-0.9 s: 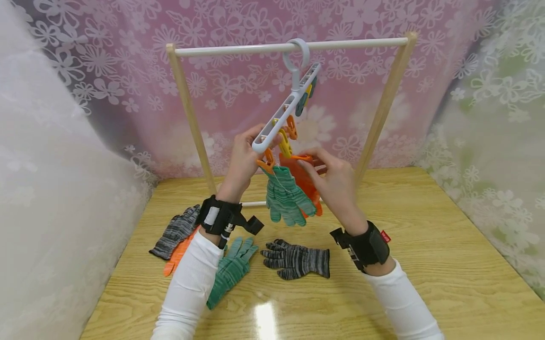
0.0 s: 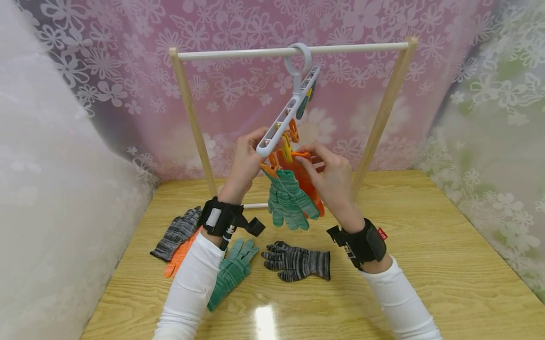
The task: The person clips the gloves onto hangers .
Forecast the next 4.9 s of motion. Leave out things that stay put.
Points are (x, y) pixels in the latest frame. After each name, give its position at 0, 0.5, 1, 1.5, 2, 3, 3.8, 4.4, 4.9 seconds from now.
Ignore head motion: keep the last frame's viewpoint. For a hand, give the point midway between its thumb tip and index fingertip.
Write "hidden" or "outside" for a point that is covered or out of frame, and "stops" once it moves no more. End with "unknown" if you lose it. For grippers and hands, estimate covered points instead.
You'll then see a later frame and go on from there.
green knit glove: (289, 199) (289, 201) (287, 201) (287, 201) (287, 206) (289, 202) (281, 202) (276, 202) (275, 201)
orange knit glove: (303, 180) (305, 182) (305, 183) (305, 183) (304, 183) (302, 178) (298, 180) (291, 180) (289, 179)
left hand: (286, 140) (286, 141) (286, 142) (282, 144) (285, 142) (275, 144) (294, 127) (291, 127) (282, 130)
right hand: (300, 156) (300, 156) (299, 155) (298, 157) (301, 162) (309, 181) (316, 195) (312, 254) (315, 265)

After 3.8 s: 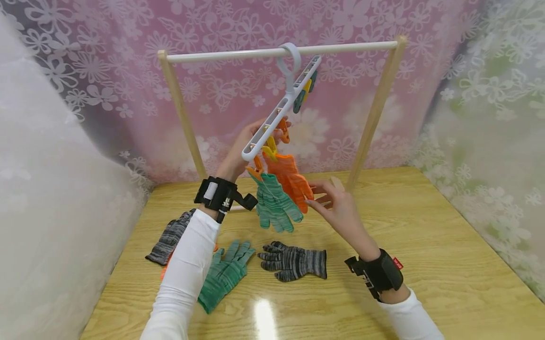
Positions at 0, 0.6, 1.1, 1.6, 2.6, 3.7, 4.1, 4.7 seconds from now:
black and gray striped glove: (294, 262) (294, 262) (293, 264) (305, 259) (328, 257) (327, 246) stops
left hand: (286, 128) (283, 128) (274, 131) (276, 131) (279, 134) stops
right hand: (310, 195) (307, 253) (310, 264) (323, 254) (336, 239) (326, 243) (323, 221) (322, 223)

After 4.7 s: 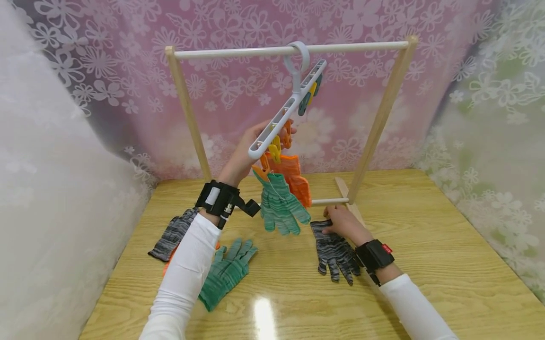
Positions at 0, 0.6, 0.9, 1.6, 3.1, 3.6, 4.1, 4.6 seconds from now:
black and gray striped glove: (334, 249) (333, 250) (331, 244) (325, 221) (312, 179) (308, 171) (304, 167) (302, 165)
left hand: (288, 135) (290, 135) (290, 134) (290, 133) (290, 127) (291, 125) (286, 125) (287, 126)
right hand: (326, 224) (326, 227) (324, 220) (324, 196) (311, 162) (306, 154) (302, 150) (298, 147)

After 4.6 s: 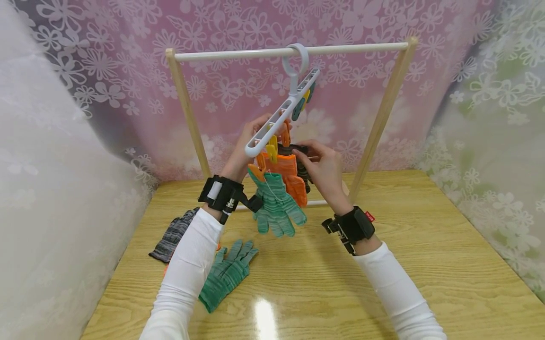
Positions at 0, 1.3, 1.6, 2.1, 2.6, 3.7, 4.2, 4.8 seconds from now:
green knit glove: (276, 205) (278, 206) (277, 205) (275, 207) (273, 205) (264, 199) (255, 194) (240, 188)
orange knit glove: (290, 178) (292, 179) (291, 179) (291, 180) (288, 181) (282, 178) (273, 177) (261, 176)
black and gray striped glove: (302, 166) (303, 167) (302, 167) (303, 167) (300, 168) (295, 165) (288, 166) (285, 163)
left hand: (286, 127) (289, 126) (289, 127) (287, 128) (286, 132) (245, 129) (244, 135) (228, 129)
right hand: (298, 149) (296, 139) (296, 140) (296, 141) (293, 142) (303, 156) (299, 161) (307, 166)

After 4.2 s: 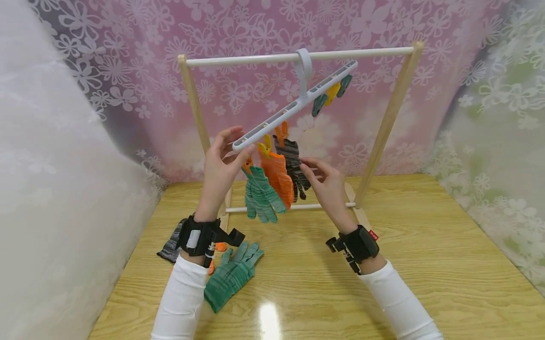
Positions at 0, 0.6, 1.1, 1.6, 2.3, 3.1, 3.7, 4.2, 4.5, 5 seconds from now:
green knit glove: (261, 195) (247, 189) (249, 181) (241, 168) (241, 168) (241, 168) (245, 147) (240, 153) (240, 150) (251, 154)
orange knit glove: (278, 178) (267, 177) (266, 172) (257, 153) (257, 153) (257, 153) (261, 161) (255, 167) (250, 162) (257, 151)
black and gray striped glove: (293, 167) (291, 165) (292, 162) (278, 157) (278, 157) (278, 157) (279, 161) (275, 167) (272, 163) (274, 157)
left hand: (251, 138) (235, 132) (229, 139) (295, 172) (279, 165) (263, 162) (266, 165) (255, 171) (250, 175) (243, 185)
right hand: (305, 164) (313, 168) (320, 169) (301, 176) (298, 184) (342, 134) (340, 115) (340, 120) (336, 125) (322, 130)

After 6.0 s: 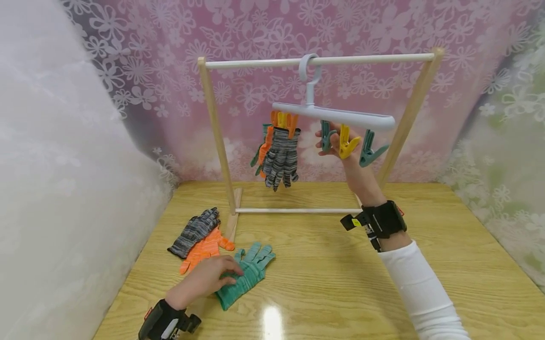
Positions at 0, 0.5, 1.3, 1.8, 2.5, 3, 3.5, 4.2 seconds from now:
green knit glove: (260, 154) (261, 153) (263, 150) (261, 148) (262, 146) (261, 147) (261, 144) (266, 144)
green knit glove: (245, 275) (263, 270) (280, 246) (279, 242) (275, 240) (276, 238) stops
left hand: (243, 279) (263, 277) (286, 259) (291, 241) (301, 257) (298, 250) (306, 249) (301, 239)

